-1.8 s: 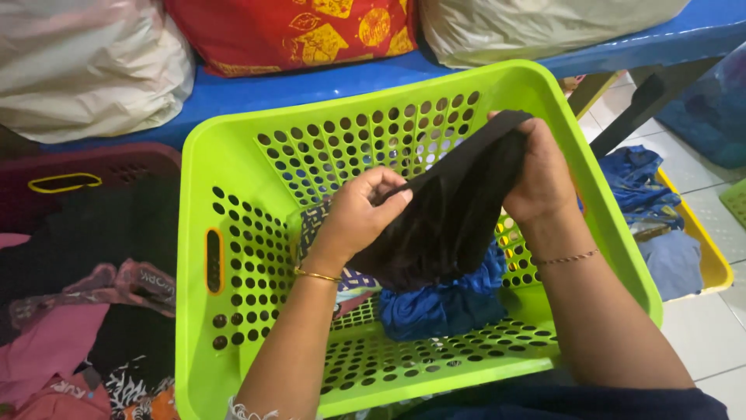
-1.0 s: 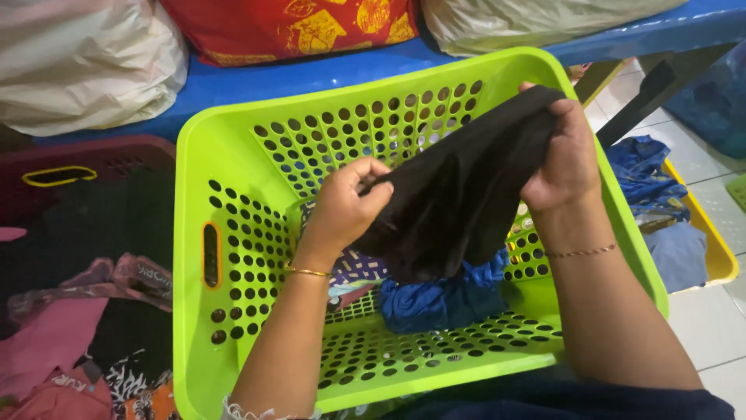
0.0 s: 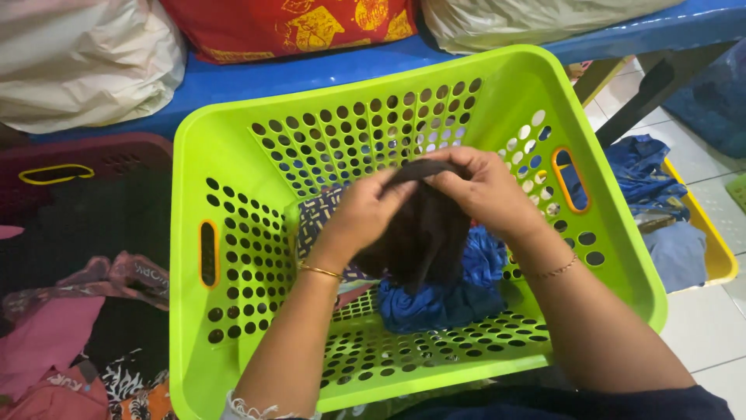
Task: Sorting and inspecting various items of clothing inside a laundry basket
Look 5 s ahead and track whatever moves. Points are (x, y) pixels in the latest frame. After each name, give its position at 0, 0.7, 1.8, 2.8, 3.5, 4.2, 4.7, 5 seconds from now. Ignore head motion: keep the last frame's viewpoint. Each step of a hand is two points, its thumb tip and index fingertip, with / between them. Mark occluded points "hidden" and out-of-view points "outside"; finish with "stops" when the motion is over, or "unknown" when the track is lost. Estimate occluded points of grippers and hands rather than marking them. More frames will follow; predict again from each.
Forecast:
dark brown-black garment: (422, 228) (413, 223) (406, 225) (407, 196) (390, 213) (423, 208) (373, 177) (432, 171)
left hand: (412, 186)/(415, 182) (447, 229)/(409, 148) (428, 217)/(425, 202) (351, 151)/(350, 158) (406, 174)/(391, 153) (472, 243)/(429, 185) (348, 146)/(322, 126) (397, 162)/(344, 159)
right hand: (428, 186)/(421, 166) (426, 205)/(425, 196) (445, 173)/(437, 133) (508, 116)/(501, 110) (426, 182)/(427, 149) (463, 130)/(459, 136) (424, 196)/(420, 190) (490, 108)/(469, 112)

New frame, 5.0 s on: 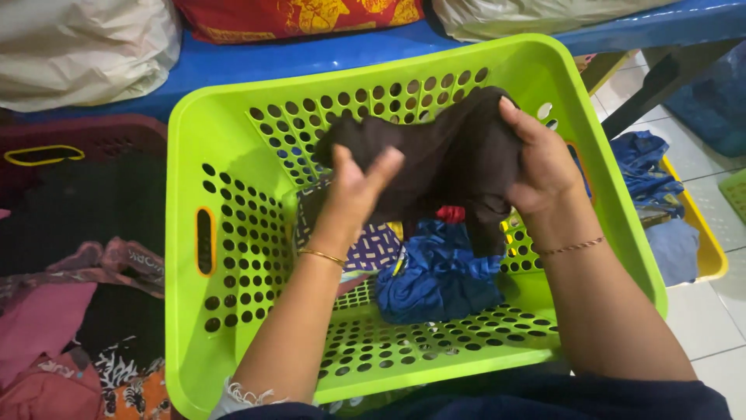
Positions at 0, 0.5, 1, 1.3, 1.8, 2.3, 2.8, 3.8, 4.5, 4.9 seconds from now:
dark brown-black garment: (437, 163) (421, 157) (401, 164) (451, 186) (473, 160) (438, 188) (403, 200) (429, 192) (428, 178) (435, 178)
left hand: (402, 153)/(346, 148) (397, 167)/(385, 137) (378, 141)/(352, 117) (380, 158)/(347, 136) (449, 218)/(392, 155) (405, 151)/(406, 146) (357, 140)/(386, 148) (453, 187)/(411, 147) (378, 137)/(397, 135) (408, 153)/(397, 126)
right hand: (501, 98)/(478, 103) (484, 110)/(483, 87) (418, 155)/(416, 163) (493, 100)/(460, 118) (536, 90)/(484, 92) (519, 88)/(481, 92) (409, 246)/(397, 168) (437, 130)/(424, 140) (476, 99)/(455, 122) (432, 155)/(440, 139)

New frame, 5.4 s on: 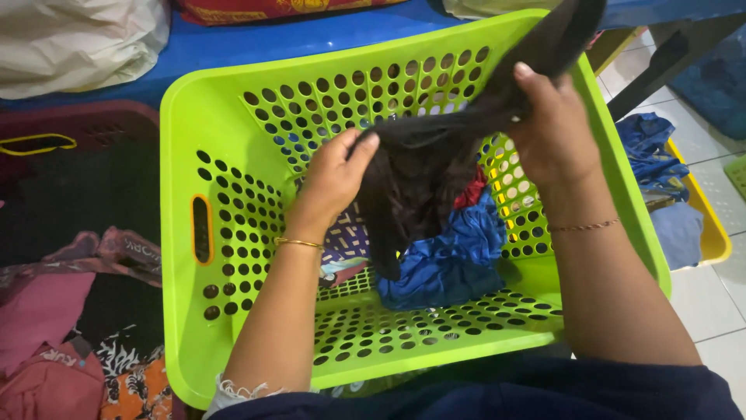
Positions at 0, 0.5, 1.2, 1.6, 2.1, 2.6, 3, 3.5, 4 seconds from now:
dark brown-black garment: (425, 163) (399, 190) (438, 185) (409, 182) (418, 179) (450, 163) (433, 181) (416, 184) (425, 183)
left hand: (374, 140)/(375, 156) (367, 121)/(377, 106) (434, 170)/(442, 172) (388, 136)/(394, 154) (382, 142)/(386, 148) (418, 168)/(421, 170) (419, 175)/(424, 182) (398, 140)/(408, 144) (392, 138)/(398, 142)
right hand: (523, 72)/(517, 56) (402, 192)/(399, 184) (467, 105)/(460, 85) (408, 170)/(410, 155) (440, 132)/(439, 140) (505, 77)/(494, 93) (483, 95)/(473, 69) (419, 164)/(420, 154) (439, 130)/(443, 133)

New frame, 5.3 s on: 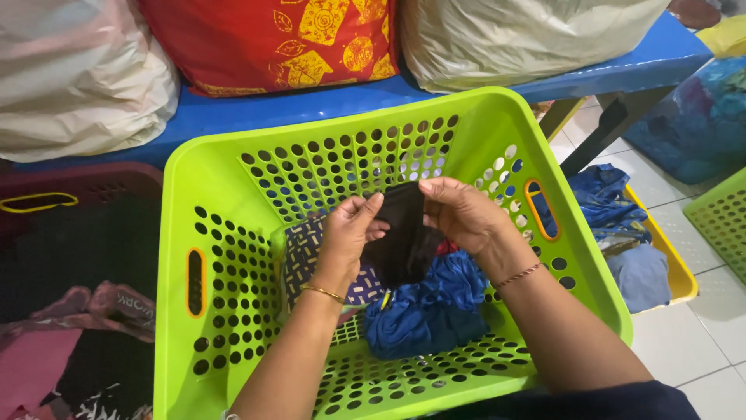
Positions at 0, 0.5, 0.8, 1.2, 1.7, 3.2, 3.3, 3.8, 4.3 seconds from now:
dark brown-black garment: (403, 233) (400, 216) (404, 214) (412, 248) (428, 211) (377, 273) (380, 266) (416, 234) (381, 224)
left hand: (377, 198)/(374, 211) (326, 178)/(350, 178) (306, 175)/(341, 170) (424, 241)/(402, 199) (358, 220)/(366, 190) (398, 221)/(402, 208) (407, 236)/(403, 210) (395, 238)/(383, 218) (366, 191)/(368, 173)
right hand: (421, 182)/(422, 186) (468, 143)/(455, 161) (504, 121)/(487, 135) (434, 224)/(408, 199) (493, 133)/(482, 132) (389, 245)/(384, 227) (407, 230)/(396, 216) (445, 139)/(439, 144) (396, 248)/(391, 191)

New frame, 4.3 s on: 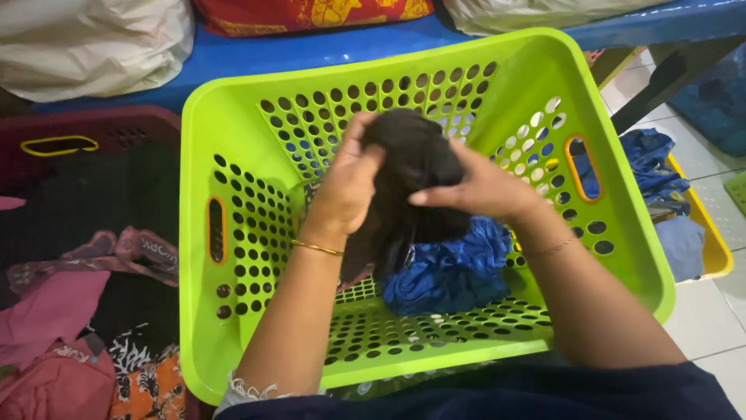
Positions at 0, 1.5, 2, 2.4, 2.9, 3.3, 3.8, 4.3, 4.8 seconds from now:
dark brown-black garment: (408, 181) (437, 185) (478, 159) (444, 174) (433, 180) (465, 158) (395, 174) (394, 176) (418, 176)
left hand: (395, 144)/(399, 122) (430, 151)/(434, 131) (409, 191)/(405, 188) (377, 135)/(379, 136) (401, 143)/(393, 117) (414, 215)/(413, 194) (369, 132)/(353, 120) (364, 127)/(361, 122) (362, 157)/(353, 128)
right hand: (421, 208)/(419, 147) (452, 152)/(449, 120) (562, 111)/(551, 102) (526, 113)/(510, 83) (440, 142)/(438, 132) (513, 105)/(479, 102) (436, 176)/(471, 120) (433, 191)/(423, 166) (485, 120)/(480, 122)

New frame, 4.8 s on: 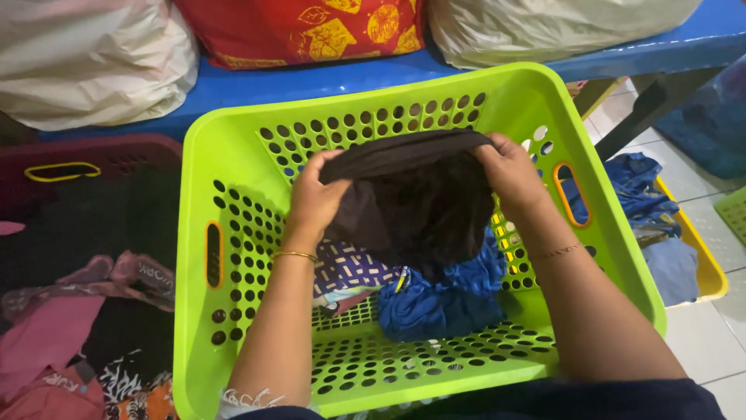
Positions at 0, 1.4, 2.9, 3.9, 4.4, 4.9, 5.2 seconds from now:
dark brown-black garment: (410, 198) (437, 243) (410, 188) (389, 209) (389, 187) (414, 233) (417, 247)
left hand: (357, 181)/(348, 153) (429, 173)/(426, 181) (321, 152)/(322, 138) (308, 154)/(292, 133) (290, 147)/(265, 109) (362, 169)/(361, 153) (420, 191)/(403, 140)
right hand: (472, 145)/(468, 147) (492, 125)/(458, 122) (527, 120)/(531, 102) (442, 193)/(454, 132) (494, 151)/(497, 116) (455, 208)/(444, 198) (424, 213)/(415, 168)

